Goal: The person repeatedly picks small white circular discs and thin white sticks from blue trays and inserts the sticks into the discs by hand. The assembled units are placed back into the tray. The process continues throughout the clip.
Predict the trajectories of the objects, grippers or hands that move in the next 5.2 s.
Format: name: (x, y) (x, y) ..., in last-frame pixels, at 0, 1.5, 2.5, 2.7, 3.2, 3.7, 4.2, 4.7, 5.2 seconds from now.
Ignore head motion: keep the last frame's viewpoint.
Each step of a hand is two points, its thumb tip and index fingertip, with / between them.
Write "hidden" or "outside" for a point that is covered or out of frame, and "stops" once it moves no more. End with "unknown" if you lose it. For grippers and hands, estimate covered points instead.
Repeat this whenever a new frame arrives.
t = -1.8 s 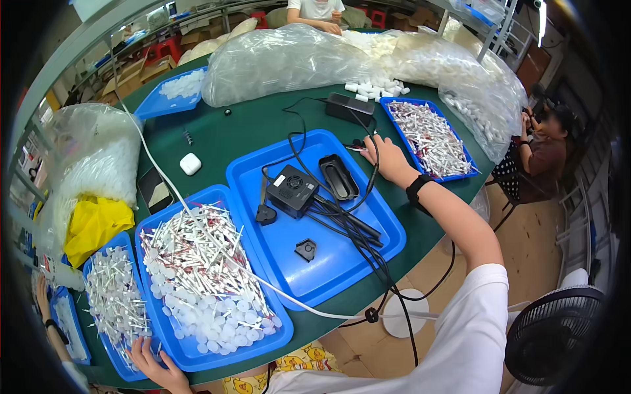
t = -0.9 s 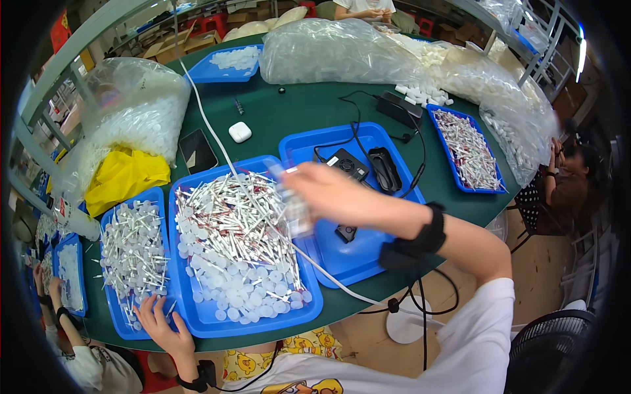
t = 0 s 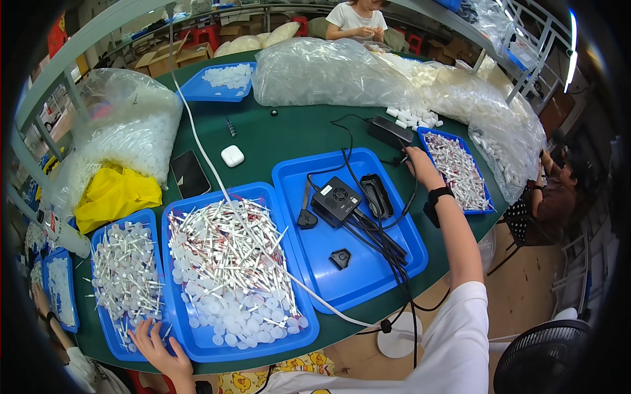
thin white stick with red wire: hidden hidden (205, 280) (206, 284) (205, 293) (206, 293) (207, 300) hidden hidden
small white disc: hidden hidden (186, 289) (188, 293) (191, 296) (191, 295) (198, 299) (163, 293) hidden
left hand: (170, 339)/(156, 326) (204, 307)/(198, 290) (184, 299)/(183, 282) (183, 303)/(183, 285) (188, 309)/(186, 288) (190, 306)/(188, 286) (199, 310)/(195, 297) (171, 299)/(161, 285) (215, 315)/(210, 305)
right hand: (408, 161)/(403, 151) (203, 262)/(206, 258) (201, 289)/(190, 277) (203, 293)/(191, 282) (200, 298)/(190, 289) (202, 299)/(203, 292) (208, 301)/(215, 307) (214, 260)/(210, 261) (228, 290)/(225, 285)

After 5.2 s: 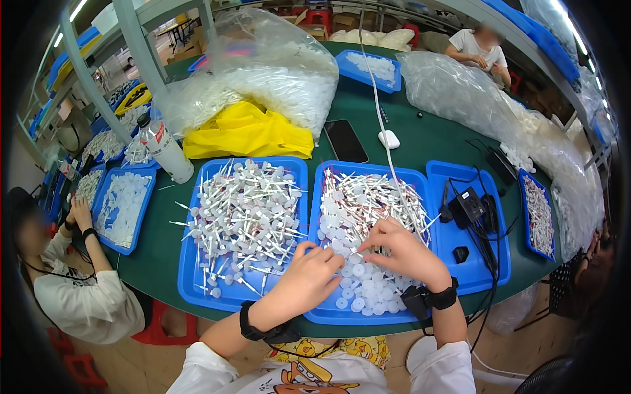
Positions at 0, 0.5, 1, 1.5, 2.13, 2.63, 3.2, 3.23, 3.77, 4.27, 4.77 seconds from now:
thin white stick with red wire: (359, 254) (366, 250) (372, 230) (370, 248) (370, 250) (372, 249) (370, 251) (370, 251) (372, 257) (357, 263) (357, 272)
small white disc: hidden hidden (328, 246) (334, 247) (336, 246) (337, 248) (336, 250) (336, 250) (343, 258) (345, 264) (348, 269)
left hand: (339, 278)/(340, 267) (338, 285)/(334, 271) (331, 256)/(333, 239) (336, 260)/(335, 239) (338, 261)/(339, 238) (341, 263)/(339, 238) (344, 264)/(340, 239) (344, 264)/(340, 239) (347, 273)/(345, 249) (347, 278)/(339, 260) (353, 277)/(344, 266)
right hand: (368, 257)/(365, 251) (363, 259)/(359, 248) (372, 239)/(364, 225) (365, 256)/(357, 244) (367, 256)/(357, 248) (369, 255)/(360, 247) (368, 257)/(361, 251) (368, 257)/(361, 251) (364, 265)/(360, 255) (358, 268)/(360, 267) (358, 266)/(362, 279)

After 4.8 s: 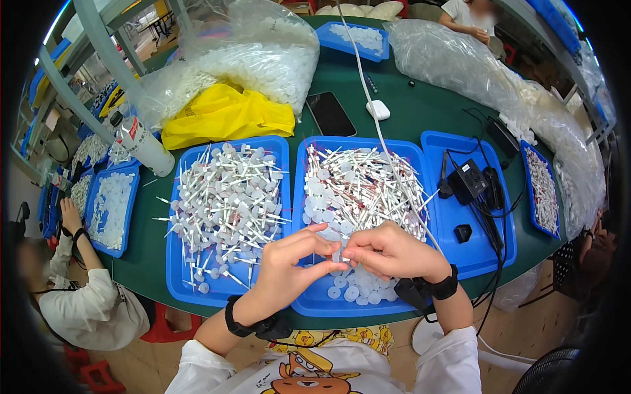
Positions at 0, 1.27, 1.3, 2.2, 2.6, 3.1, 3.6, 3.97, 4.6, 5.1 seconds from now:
small white disc: (337, 256) (287, 212) stops
thin white stick with red wire: hidden (351, 239) (353, 238) (348, 218) (367, 226) (368, 226) (366, 229) (359, 230) (348, 227) (346, 239)
small white disc: hidden hidden hidden (321, 249) (318, 226) (321, 230) (320, 229) (321, 232) (319, 232) (332, 243)
left hand: (343, 265)/(332, 254) (320, 271)/(324, 256) (320, 272)/(323, 257) (324, 263)/(324, 247) (320, 242)/(314, 213) (320, 245)/(321, 218) (318, 244)/(319, 218) (324, 246)/(321, 221) (316, 238)/(316, 222) (333, 257)/(329, 232)
right hand: (347, 253)/(353, 267) (354, 243)/(357, 237) (355, 243)/(358, 236) (357, 227)/(348, 215) (364, 231)/(353, 220) (366, 230)/(356, 219) (363, 235)/(354, 224) (362, 235)/(353, 225) (364, 234)/(353, 226) (353, 245)/(347, 234)

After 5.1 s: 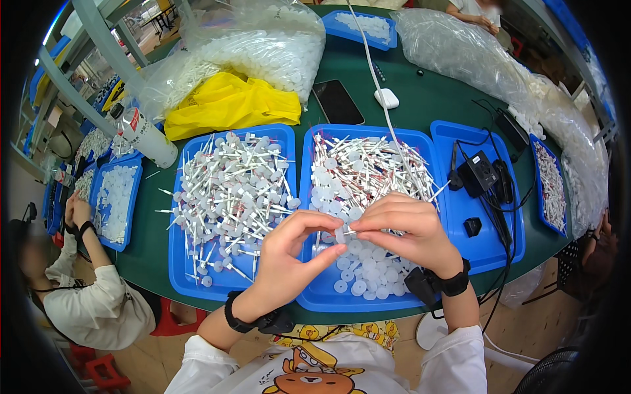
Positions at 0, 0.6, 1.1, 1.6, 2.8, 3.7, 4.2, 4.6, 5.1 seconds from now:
thin white stick with red wire: hidden hidden hidden hidden hidden (349, 221) (345, 223) (361, 233) (356, 236)
small white disc: hidden hidden hidden hidden (333, 241) (325, 221) (328, 224) (343, 234) (345, 240)
left hand: (341, 250)/(337, 224) (343, 253)/(339, 240) (343, 247)/(340, 234) (275, 228)/(286, 206) (334, 248)/(330, 237) (325, 235)/(323, 208) (332, 238)/(331, 214) (344, 250)/(342, 223) (344, 249)/(343, 233)
right hand: (362, 238)/(356, 226) (360, 244)/(359, 242) (357, 235)/(350, 241) (376, 197)/(372, 187) (373, 207)/(365, 199) (367, 229)/(350, 218) (363, 233)/(349, 221) (360, 240)/(353, 226) (360, 242)/(359, 235)

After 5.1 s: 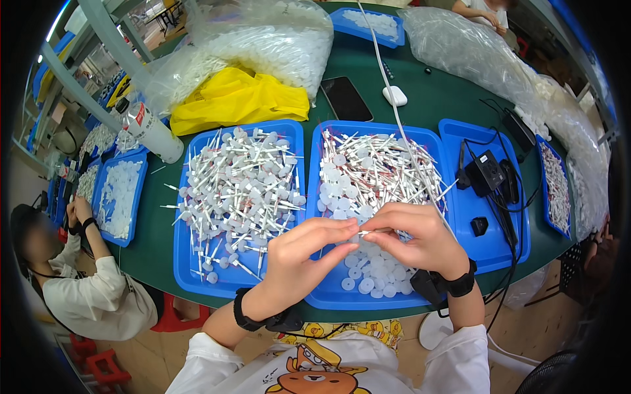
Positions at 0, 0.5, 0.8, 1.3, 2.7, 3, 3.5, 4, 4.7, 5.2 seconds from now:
thin white stick with red wire: (366, 233) (369, 247) (365, 242) hidden hidden hidden hidden hidden hidden hidden
small white disc: (354, 237) (359, 251) (358, 246) hidden hidden hidden hidden hidden hidden hidden
thin white stick with red wire: hidden hidden hidden hidden hidden hidden (378, 207) (362, 218) (357, 221) (367, 228)
small white disc: hidden hidden hidden hidden (345, 230) (347, 229) (330, 209) (336, 214) (344, 223) (352, 233)
left hand: (353, 246)/(353, 230) (354, 259)/(355, 243) (354, 253)/(356, 237) (260, 224)/(264, 207) (350, 243)/(348, 223) (347, 240)/(349, 220) (329, 224)/(329, 200) (335, 228)/(335, 203) (343, 239)/(343, 211) (350, 248)/(352, 220)
right hand: (370, 240)/(368, 232) (370, 252)/(365, 252) (367, 248)/(364, 245) (383, 199)/(377, 191) (375, 246)/(385, 231) (375, 241)/(389, 233) (375, 217)/(375, 203) (372, 230)/(360, 217) (374, 235)/(362, 222) (372, 236)/(370, 232)

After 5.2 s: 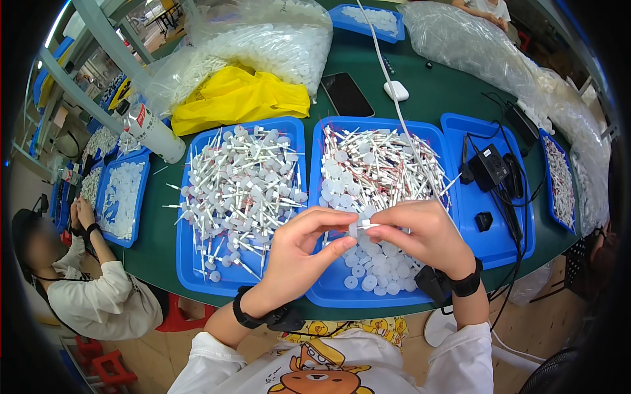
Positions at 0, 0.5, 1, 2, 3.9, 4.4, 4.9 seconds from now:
thin white stick with red wire: (369, 225) (365, 239) hidden hidden hidden hidden hidden
small white disc: (353, 230) (358, 240) (324, 227) hidden hidden hidden hidden
small white disc: hidden hidden hidden hidden (323, 209) (322, 209) (335, 216)
left hand: (351, 245)/(353, 216) (355, 252)/(358, 230) (326, 228)/(323, 211) (349, 265)/(355, 250) (324, 225)/(319, 198) (323, 225)/(318, 197) (332, 228)/(334, 203)
right hand: (374, 233)/(372, 228) (370, 240)/(376, 252) (380, 205)/(367, 201) (392, 208)/(401, 208) (392, 205)/(387, 189) stops

